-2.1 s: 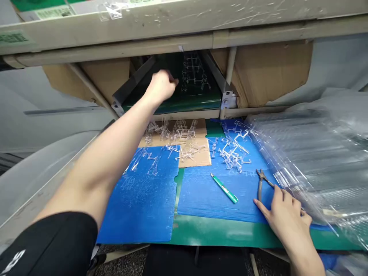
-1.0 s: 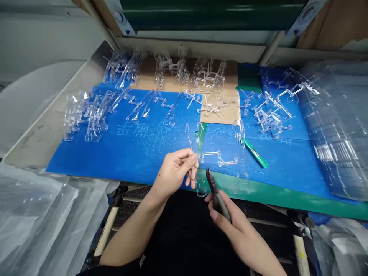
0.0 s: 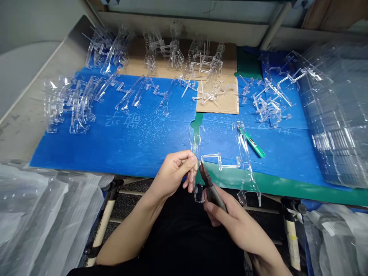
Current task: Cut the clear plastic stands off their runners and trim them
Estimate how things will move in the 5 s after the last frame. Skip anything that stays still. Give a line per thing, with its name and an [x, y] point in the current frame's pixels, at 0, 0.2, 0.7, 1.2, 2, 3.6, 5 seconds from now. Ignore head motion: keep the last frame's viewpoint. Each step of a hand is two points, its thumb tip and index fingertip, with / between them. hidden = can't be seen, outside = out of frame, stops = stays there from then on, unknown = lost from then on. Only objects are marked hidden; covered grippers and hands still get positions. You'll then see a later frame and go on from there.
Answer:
grey-handled cutting pliers: [211, 189] [212, 181] [230, 212] [236, 219] [219, 221] [316, 134] [309, 151]
green utility knife: [252, 143] [252, 143] [252, 143] [252, 143] [252, 143] [252, 143] [211, 217]
clear plastic stand: [197, 163] [198, 159] [171, 135] stops
clear plastic stand: [246, 163] [239, 160] [232, 150] [230, 152] [204, 181] [265, 109] [170, 202]
clear plastic runner: [220, 162] [217, 153] [211, 148] [210, 154] [226, 177] hidden hidden
left hand: [200, 156]/[194, 170] [203, 150]/[194, 166] [189, 121]/[180, 111] [230, 153]/[227, 150] [212, 185]/[198, 182] [284, 103]/[266, 99] [179, 206]/[186, 208]
right hand: [204, 201]/[203, 204] [204, 191]/[205, 195] [220, 224]/[220, 227] [225, 228]/[219, 227] [209, 226]/[209, 228] [267, 129]/[265, 132] [212, 225]/[200, 202]

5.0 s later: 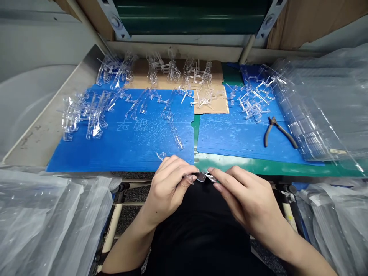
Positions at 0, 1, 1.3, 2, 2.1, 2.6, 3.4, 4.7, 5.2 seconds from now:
green utility knife: [217, 181] [239, 170] [255, 182] [230, 174] [230, 177] [226, 187] [239, 180] [237, 202] [233, 195]
clear plastic stand: [187, 172] [200, 178] [212, 175] [208, 180] [208, 181] [211, 184] [168, 153] [202, 182] [202, 181]
left hand: [194, 174]/[198, 175] [202, 165]/[205, 178] [212, 175]/[214, 186] [205, 177]/[212, 190] [206, 179]/[212, 192] [207, 184]/[210, 196] [168, 156]/[184, 163] [215, 194]/[211, 192] [219, 196]/[209, 194]
right hand: [219, 184]/[208, 172] [227, 170]/[222, 156] [222, 177]/[222, 174] [232, 179]/[221, 173] [231, 182]/[221, 175] [230, 191]/[218, 184] [215, 184]/[218, 172] [238, 204]/[226, 195] [236, 194]/[225, 187]

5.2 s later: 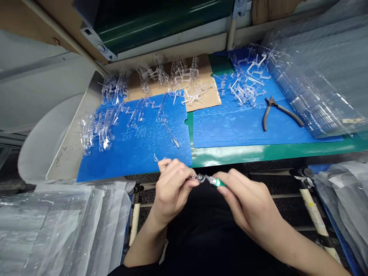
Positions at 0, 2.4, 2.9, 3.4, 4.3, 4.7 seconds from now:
green utility knife: [220, 182] [305, 175] [218, 175] [221, 176] [214, 179] [212, 180]
clear plastic stand: [170, 130] [195, 152] [191, 174] [192, 176] [200, 183] [202, 186]
left hand: [199, 184]/[195, 184] [208, 165]/[208, 160] [193, 179]/[200, 172] [198, 176]/[205, 172] [190, 175]/[201, 185] [191, 178]/[200, 190]
right hand: [222, 181]/[214, 176] [299, 177]/[287, 165] [216, 177]/[207, 169] [222, 179]/[211, 166] [217, 184]/[203, 167] [220, 187]/[201, 165]

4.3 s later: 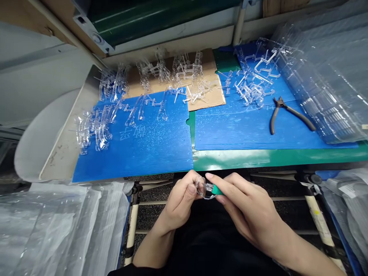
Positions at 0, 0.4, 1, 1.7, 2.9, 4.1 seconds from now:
green utility knife: [217, 190] [216, 193] [218, 193] [220, 200] [243, 194] [208, 188]
clear plastic stand: [201, 189] [202, 192] [203, 193] [205, 196] [201, 188] [177, 204]
left hand: [191, 184]/[202, 195] [192, 188]/[201, 200] [193, 189]/[201, 199] [197, 191]/[201, 202] [192, 182]/[202, 195] [169, 224]/[172, 209]
right hand: [220, 195]/[206, 176] [224, 199]/[204, 175] [224, 203]/[206, 177] [231, 209]/[208, 183] [218, 199]/[219, 193] [179, 207]/[187, 204]

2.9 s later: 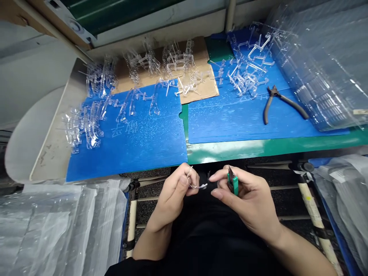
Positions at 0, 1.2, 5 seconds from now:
green utility knife: [234, 182] [195, 184] [229, 112]
clear plastic stand: [193, 179] [170, 196] hidden
left hand: [184, 174]/[195, 186] [161, 215]/[165, 202] unknown
right hand: [209, 189]/[209, 182] [172, 199]/[180, 196] [258, 124]/[280, 106]

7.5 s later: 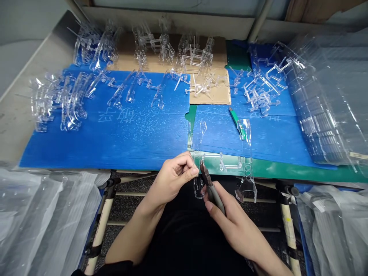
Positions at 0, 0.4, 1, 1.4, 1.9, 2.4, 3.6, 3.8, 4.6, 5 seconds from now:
grey-handled cutting pliers: [211, 189] [208, 179] [224, 198] [227, 208] [214, 189] [209, 195] [221, 168] [220, 167] [272, 122] [273, 131]
green utility knife: [237, 123] [237, 123] [237, 123] [237, 123] [237, 123] [237, 123] [237, 123] [237, 123] [237, 123] [228, 117]
clear plastic stand: [197, 159] [195, 156] [164, 125] stops
clear plastic stand: [246, 159] [236, 153] [230, 150] [227, 152] [202, 154] [198, 163] [206, 155] [198, 148] [165, 166] [153, 169]
clear plastic runner: [222, 162] [215, 152] [211, 150] [207, 154] [222, 148] [221, 163] [219, 142] [215, 133] stops
left hand: [200, 167]/[190, 176] [201, 158]/[187, 170] [194, 126]/[189, 121] [222, 144]/[221, 145] [207, 157]/[196, 160] [200, 165]/[192, 169] [219, 148]/[202, 149] [209, 141]/[195, 143] [169, 160]/[169, 158] [155, 171]/[166, 170]
right hand: [206, 199]/[203, 200] [201, 189]/[201, 194] [219, 209]/[215, 211] [223, 220]/[215, 219] [208, 199]/[204, 197] [202, 205]/[203, 207] [212, 177]/[212, 179] [214, 175]/[212, 178] [260, 121]/[274, 117] [231, 118]/[231, 117]

